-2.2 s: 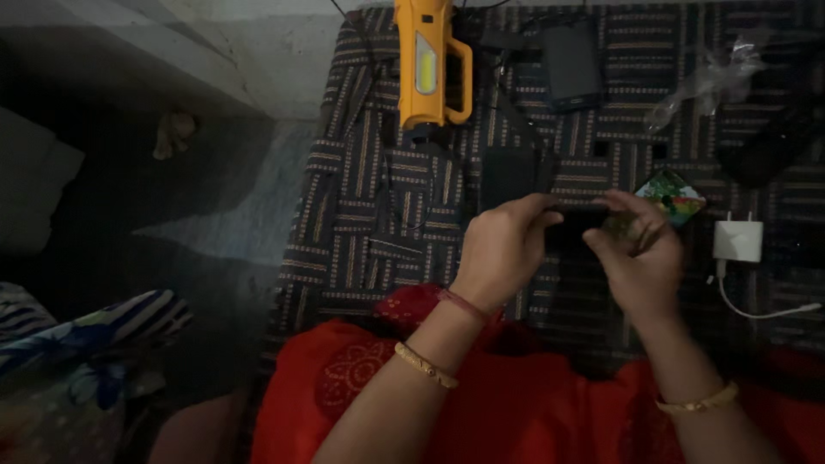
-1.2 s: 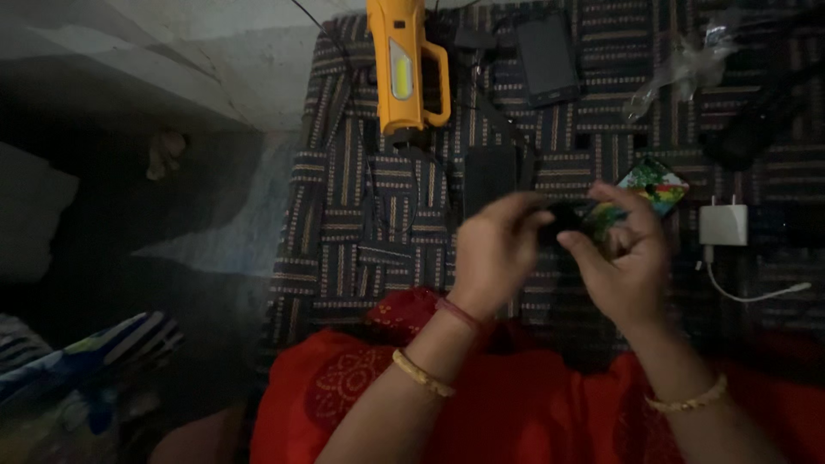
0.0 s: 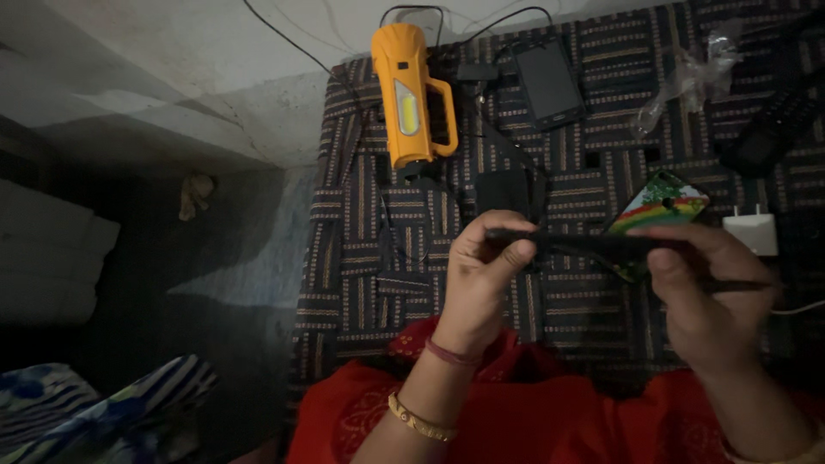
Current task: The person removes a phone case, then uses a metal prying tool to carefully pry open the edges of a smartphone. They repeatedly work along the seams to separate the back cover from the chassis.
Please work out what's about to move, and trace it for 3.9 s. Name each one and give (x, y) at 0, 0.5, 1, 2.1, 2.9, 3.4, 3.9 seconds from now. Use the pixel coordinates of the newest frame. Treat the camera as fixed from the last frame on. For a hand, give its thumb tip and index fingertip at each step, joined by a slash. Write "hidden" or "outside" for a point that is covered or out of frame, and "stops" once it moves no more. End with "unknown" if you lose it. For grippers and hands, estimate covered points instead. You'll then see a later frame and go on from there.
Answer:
black smartphone: (586, 242) (583, 254) (569, 234) (574, 236) (581, 246) (538, 249) (589, 312)
metal prying tool: (732, 285) (716, 288) hidden (702, 279) (710, 259) hidden hidden
left hand: (534, 242)/(528, 231) (526, 230)/(524, 218) (508, 217)/(511, 210) (529, 229)/(520, 214) (537, 227)/(527, 215) (524, 224)/(531, 218) (608, 285)/(604, 293)
right hand: (652, 250)/(644, 233) (640, 261)/(653, 222) (625, 264)/(613, 236) (638, 252)/(636, 281) (647, 233)/(648, 271) (685, 254)/(599, 257) (702, 237)/(632, 240)

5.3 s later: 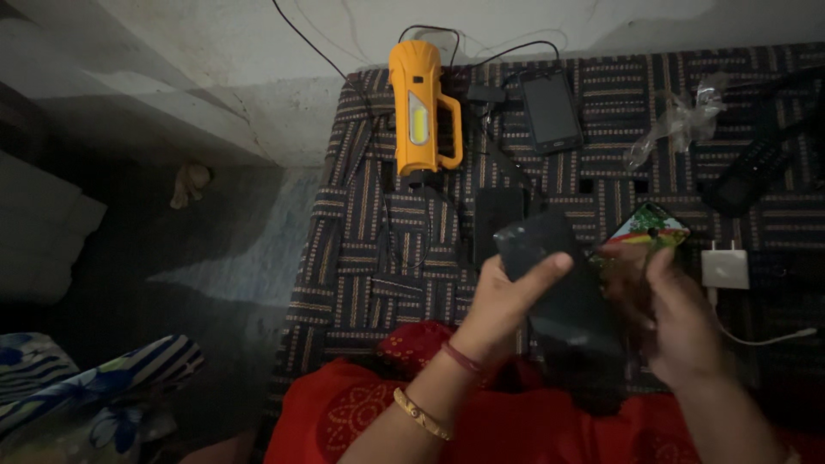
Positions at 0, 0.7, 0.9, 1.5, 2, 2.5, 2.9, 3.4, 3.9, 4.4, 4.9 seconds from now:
black smartphone: (561, 294) (556, 232) (555, 224) (499, 253) (515, 251) (485, 244) (489, 255) (467, 279) (489, 302) (540, 296) (549, 278)
rainbow-print phone case: (641, 238) (641, 238) (641, 238) (641, 238) (641, 238) (641, 238) (641, 238) (626, 271) (555, 362) (560, 322) (552, 294)
metal prying tool: (648, 258) (641, 274) (634, 278) (621, 281) (612, 284) (645, 306) (672, 324) (703, 344) stops
left hand: (560, 263)/(564, 258) (568, 267)/(566, 253) (561, 270)/(561, 250) (491, 219)/(521, 216) (514, 227)/(530, 223) (470, 203)/(494, 209) (471, 211)/(507, 207) (435, 231)/(470, 246) (452, 267)/(508, 248) (509, 250)/(539, 244) (555, 261)/(540, 251)
right hand: (671, 247)/(611, 258) (596, 274)/(610, 292) (585, 280)/(601, 294) (527, 327)/(538, 280) (558, 291)/(553, 294) (600, 308)/(621, 311) (604, 279)/(688, 235) (576, 298)/(621, 263) (620, 352)/(564, 324) (592, 349)/(558, 309) (582, 315)/(558, 298)

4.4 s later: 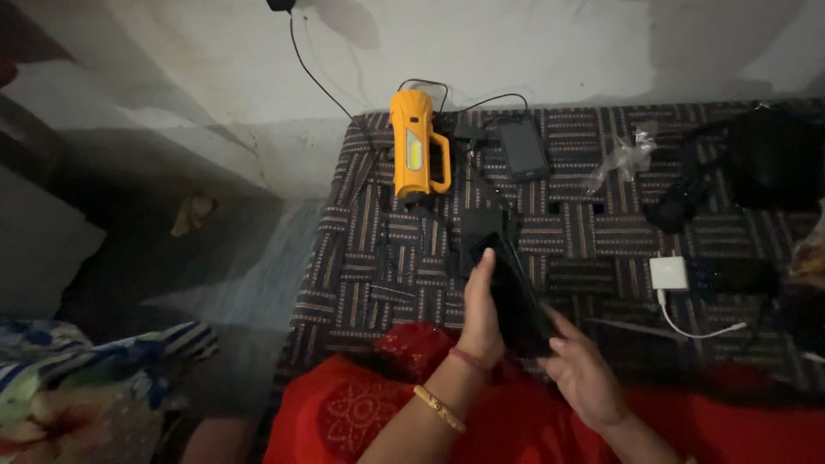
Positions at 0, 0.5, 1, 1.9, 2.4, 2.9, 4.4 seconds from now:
black smartphone: (513, 290) (517, 273) (528, 278) (573, 278) (565, 285) (590, 264) (630, 161)
rainbow-print phone case: (526, 294) (520, 275) (531, 280) (573, 276) (568, 283) (590, 264) (630, 161)
left hand: (486, 250)/(511, 249) (523, 256)/(511, 251) (500, 243)/(517, 234) (562, 276)/(569, 265) (547, 269)/(556, 271) (555, 295)/(543, 272) (542, 273)/(534, 260)
right hand: (558, 335)/(531, 307) (551, 311)/(531, 300) (541, 313)/(538, 290) (591, 293)/(583, 278) (575, 295)/(570, 290) (579, 291)/(571, 294) (618, 187)/(619, 182)

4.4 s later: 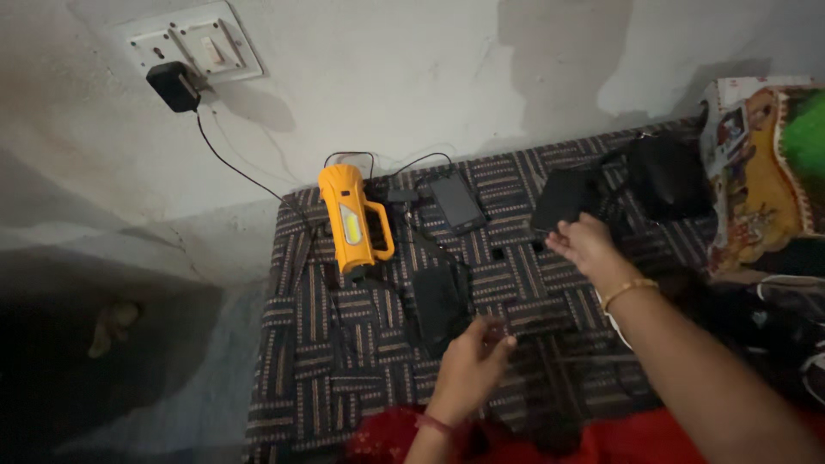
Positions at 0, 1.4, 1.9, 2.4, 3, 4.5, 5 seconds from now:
dark blue keypad phone: (677, 294) (677, 294) (640, 294) (676, 293) (551, 378) (551, 383) (518, 368)
left hand: (510, 338)/(499, 322) (428, 364)/(426, 338) (429, 345)/(427, 329) (452, 340)/(452, 330) (517, 363)/(521, 359) (544, 386)/(523, 345) (489, 349)/(503, 346)
right hand: (559, 225)/(558, 219) (585, 344)/(581, 319) (649, 298)/(636, 278) (663, 297)/(676, 274) (586, 379)/(569, 357) (577, 404)/(558, 371) (629, 364)/(600, 347)

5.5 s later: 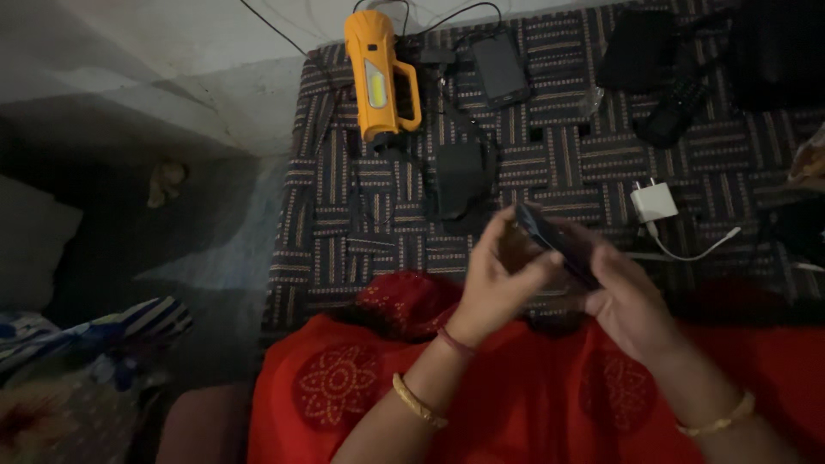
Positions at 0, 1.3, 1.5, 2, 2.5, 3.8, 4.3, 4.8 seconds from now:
metal prying tool: (651, 256) (651, 256) (651, 256) (651, 256) (651, 256) (616, 290) (618, 296) (581, 236)
dark blue keypad phone: (557, 247) (524, 249) (486, 247) (507, 255) (475, 254) (536, 316) (550, 308) (475, 263)
left hand: (553, 256)/(540, 212) (535, 219)/(537, 205) (424, 205)/(477, 184) (452, 214)/(499, 204) (442, 223)/(476, 211) (551, 298)/(600, 275) (558, 294)/(607, 270) (429, 226)/(474, 219)
right hand: (605, 255)/(565, 235) (560, 263)/(539, 263) (538, 288)/(523, 294) (553, 280)/(554, 265) (622, 248)/(631, 230) (639, 272)/(618, 280) (634, 291)/(620, 290) (588, 246)/(582, 236)

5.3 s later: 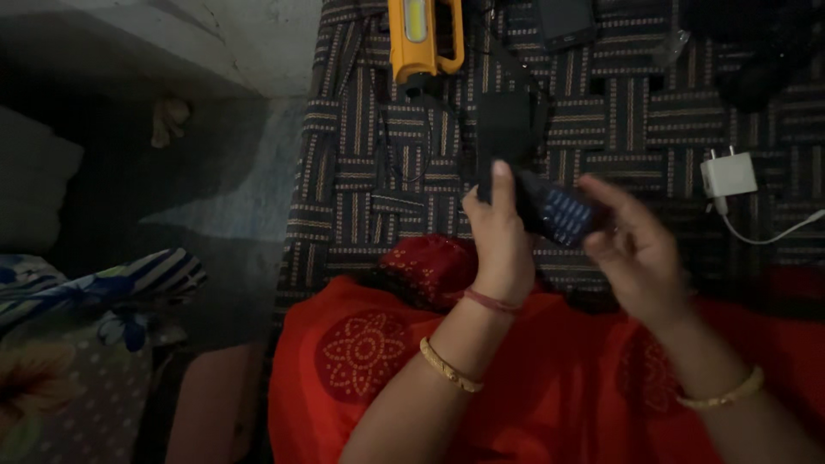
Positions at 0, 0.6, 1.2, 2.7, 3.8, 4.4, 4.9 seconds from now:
dark blue keypad phone: (541, 206) (578, 201) (594, 204) (583, 231) (607, 224) (627, 239) (631, 253)
left hand: (497, 166)/(496, 174) (580, 182)/(582, 164) (590, 173)/(594, 183) (565, 185)/(612, 177) (647, 218)/(633, 172) (602, 212)/(646, 204) (607, 225)/(649, 221)
right hand: (587, 230)/(585, 185) (613, 222)/(594, 204) (631, 220)/(596, 207) (596, 231)/(568, 214) (599, 240)/(570, 235) (636, 248)/(607, 199) (641, 262)/(607, 205)

